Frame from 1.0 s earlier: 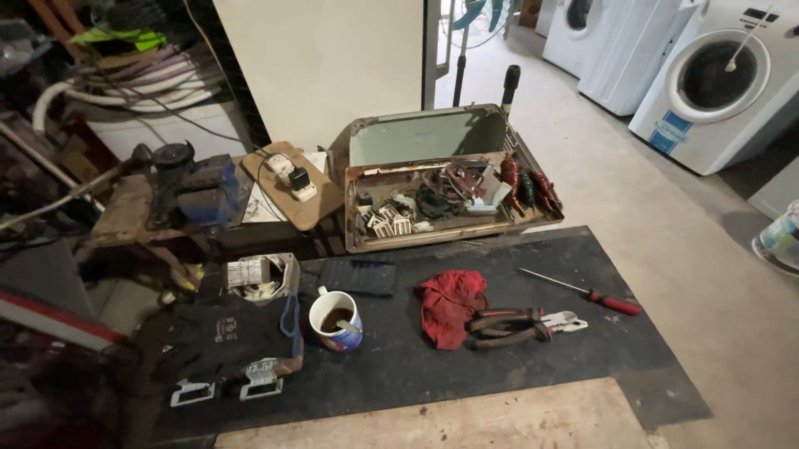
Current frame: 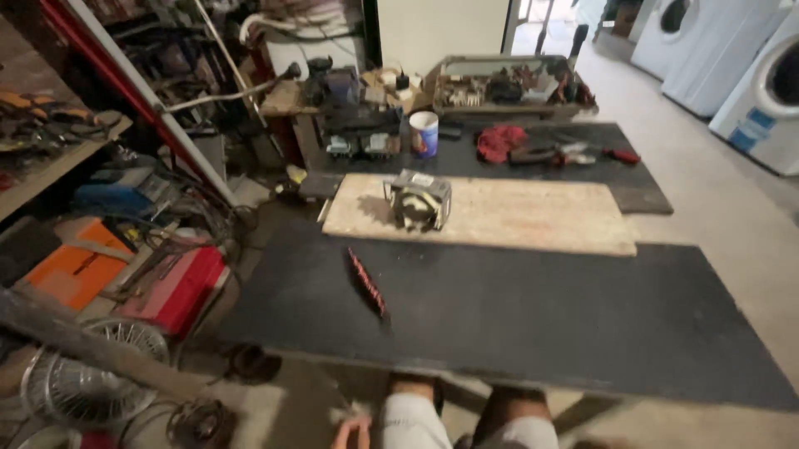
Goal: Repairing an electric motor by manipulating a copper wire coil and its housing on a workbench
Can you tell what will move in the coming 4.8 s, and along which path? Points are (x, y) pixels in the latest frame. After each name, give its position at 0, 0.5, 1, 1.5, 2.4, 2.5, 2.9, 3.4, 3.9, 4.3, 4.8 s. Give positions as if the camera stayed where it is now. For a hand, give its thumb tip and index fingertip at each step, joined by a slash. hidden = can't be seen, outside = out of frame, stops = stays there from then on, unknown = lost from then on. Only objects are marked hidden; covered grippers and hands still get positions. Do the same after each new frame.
spindle-shaped copper wire coil: (367, 283) (373, 287) (410, 315) (430, 307) (436, 280) (440, 275) (428, 264) (432, 270) (442, 263) stops
gray motor housing with white label: (419, 202) (419, 202) (419, 202) (419, 202) (419, 202) (419, 202) (419, 202) (418, 200) (418, 199) (434, 186) (437, 182)
left hand: (373, 422)/(366, 412) (354, 294)/(365, 264) (410, 325)/(402, 303) (422, 306)/(423, 290) (431, 272)/(429, 251) (429, 262)/(427, 252) (421, 260)/(422, 244) (420, 260)/(420, 253) (427, 259)/(418, 255) (430, 256)/(420, 250) (435, 260)/(427, 235)
right hand: (598, 431)/(589, 429) (393, 322)/(402, 314) (421, 305)/(429, 322) (434, 301)/(442, 294) (447, 265)/(447, 264) (446, 270)/(446, 256) (437, 248)/(440, 239) (411, 206)/(419, 167) (421, 193)/(416, 170) (438, 166)/(435, 165) (435, 165)/(435, 164)

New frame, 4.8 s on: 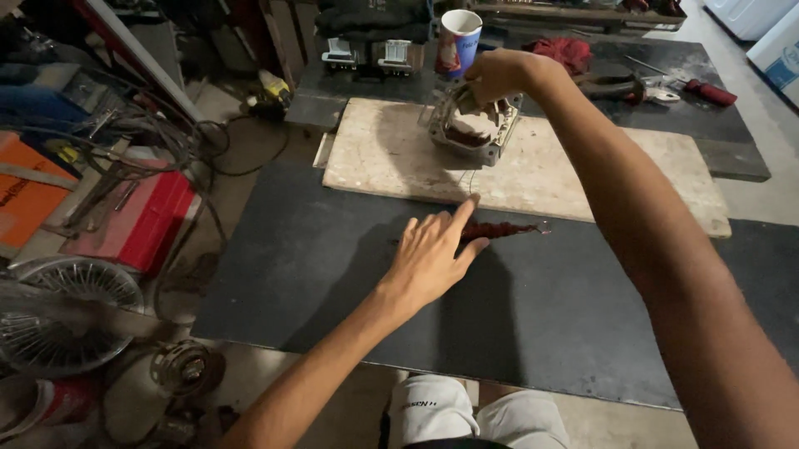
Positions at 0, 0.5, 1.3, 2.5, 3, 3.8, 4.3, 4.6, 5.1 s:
spindle-shaped copper wire coil: (477, 231) (557, 220) (575, 209) (592, 251) (613, 319) (633, 310) (649, 260) (610, 283) (619, 265)
gray motor housing with white label: (474, 122) (468, 127) (452, 138) (491, 159) (494, 169) (483, 174) stops
left hand: (485, 244)/(472, 205) (567, 229)/(554, 201) (557, 261)/(555, 257) (502, 263)/(502, 250) (486, 222)/(445, 190) (435, 225)/(405, 205) (451, 264)/(439, 244) (490, 259)/(479, 227) (524, 249)/(495, 203)
right hand: (477, 100)/(473, 98) (464, 102)/(473, 89) (421, 126)/(424, 99) (564, 254)/(568, 255) (566, 325)/(590, 346) (586, 311)/(611, 340) (605, 227)/(624, 247) (574, 270)/(573, 277) (585, 248)/(581, 253)

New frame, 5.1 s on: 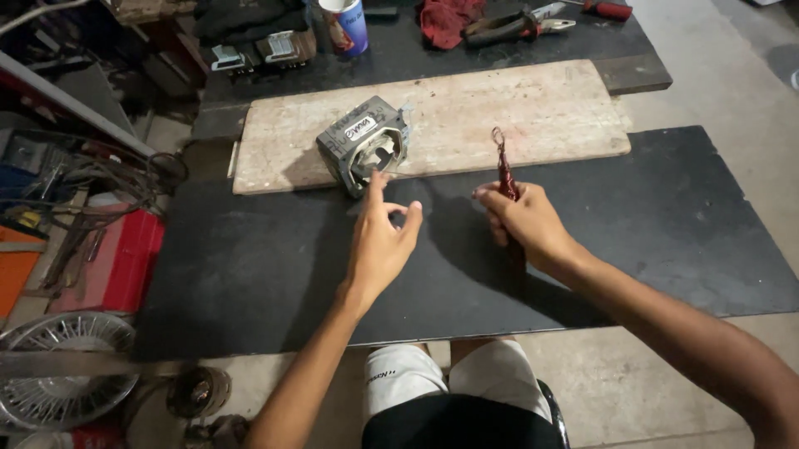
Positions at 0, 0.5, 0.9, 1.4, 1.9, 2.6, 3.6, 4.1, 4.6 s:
spindle-shaped copper wire coil: (511, 202) (495, 233) (504, 225) (518, 232) (502, 214) (514, 227) outside outside outside
left hand: (413, 209)/(382, 171) (386, 186)/(388, 190) (419, 177)/(403, 156) (399, 202)/(396, 208) (327, 129)/(331, 116) (353, 135)/(364, 118) outside outside outside
right hand: (476, 194)/(477, 199) (470, 245)/(467, 245) (481, 237)/(479, 233) (479, 203)/(473, 200) (471, 193)/(468, 187) (481, 215)/(478, 214) outside outside outside

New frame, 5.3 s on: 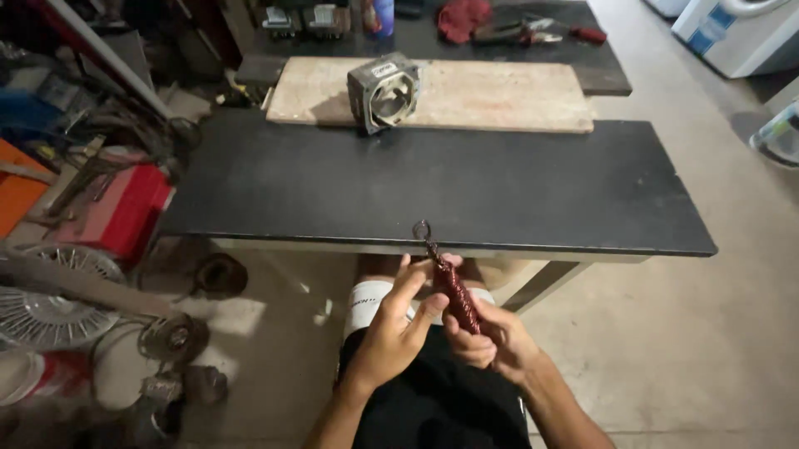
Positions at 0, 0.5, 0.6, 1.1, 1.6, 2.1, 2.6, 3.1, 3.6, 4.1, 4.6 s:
spindle-shaped copper wire coil: (458, 299) (439, 274) (427, 265) (412, 225) (412, 207) (404, 190) (409, 175) (406, 163) (411, 139) (450, 142) (541, 277)
left hand: (446, 302)/(451, 270) (432, 266)/(435, 251) (433, 259)/(425, 244) (421, 217)/(396, 206) (425, 203)/(407, 186) (404, 178)/(392, 166) (413, 167)/(404, 156) (353, 172)/(359, 171) (349, 65)/(354, 86) (348, 24)/(375, 63) (385, 105)/(391, 103)
right hand: (473, 298)/(447, 332) (461, 261)/(425, 278) (443, 269)/(431, 257) (429, 229)/(418, 217) (431, 202)/(422, 203) (420, 189)/(407, 191) (404, 182)/(393, 147) (407, 148)/(392, 140) (395, 122)/(398, 120) (449, 138)/(440, 121) (534, 277)/(520, 266)

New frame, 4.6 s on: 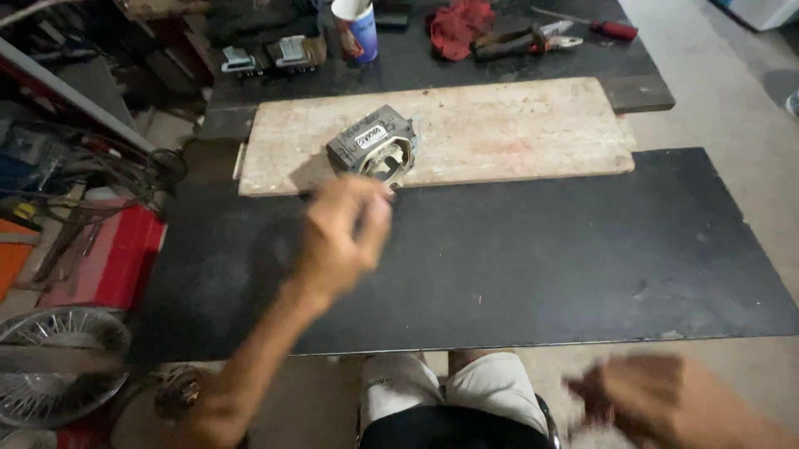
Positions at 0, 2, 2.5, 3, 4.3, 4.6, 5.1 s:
spindle-shaped copper wire coil: (597, 402) hidden hidden (529, 255) stops
right hand: (588, 404)/(568, 389) (392, 31)/outside (392, 26)/outside (534, 194)/(522, 184) (416, 169)/(423, 181) (489, 203)/(510, 222) (484, 348)/(503, 352)

